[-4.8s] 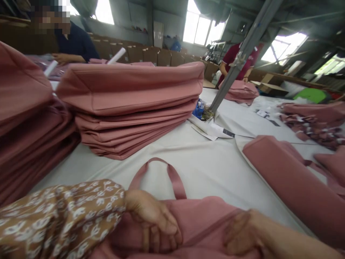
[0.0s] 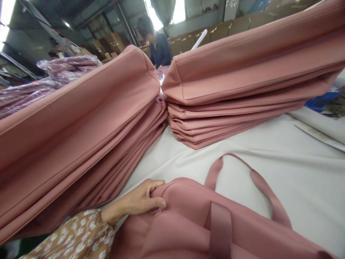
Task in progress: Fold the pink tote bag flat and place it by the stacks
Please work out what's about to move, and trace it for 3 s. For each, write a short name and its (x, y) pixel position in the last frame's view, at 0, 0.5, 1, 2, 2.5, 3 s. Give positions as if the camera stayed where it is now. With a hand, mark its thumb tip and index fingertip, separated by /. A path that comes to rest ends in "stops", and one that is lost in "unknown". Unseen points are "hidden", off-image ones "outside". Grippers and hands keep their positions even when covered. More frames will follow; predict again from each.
pink tote bag: (210, 230) (235, 245) (240, 248) (233, 220) (245, 235) (263, 257)
left hand: (165, 208)/(156, 202) (174, 182)/(163, 188) (180, 184)/(170, 185) unknown

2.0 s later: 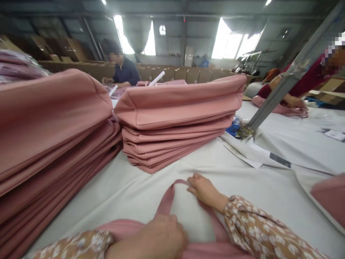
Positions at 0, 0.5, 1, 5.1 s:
pink tote bag: (181, 248) outside outside outside

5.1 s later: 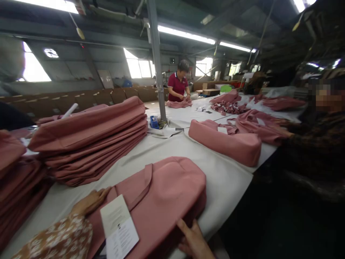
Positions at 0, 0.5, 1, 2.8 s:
pink tote bag: (151, 205) (150, 199) (154, 197) (145, 211)
right hand: (182, 215)/(183, 216) (179, 210)/(183, 210) (179, 194)/(182, 197) (171, 179)/(172, 170)

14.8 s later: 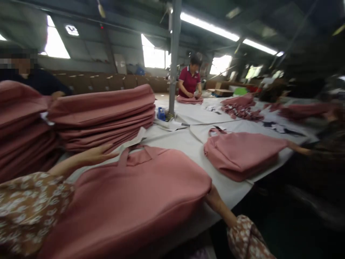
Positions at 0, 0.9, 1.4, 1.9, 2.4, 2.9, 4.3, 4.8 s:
pink tote bag: (129, 201) (133, 198) (144, 200) (143, 205) (139, 194) (144, 192) (122, 192) (152, 183)
right hand: (196, 194)/(197, 181) (198, 189)/(204, 183) (202, 194)/(207, 189) (200, 191)/(192, 173) (194, 179)/(183, 176) (179, 237)/(164, 239) (192, 190)/(178, 182) (171, 193)/(166, 181)

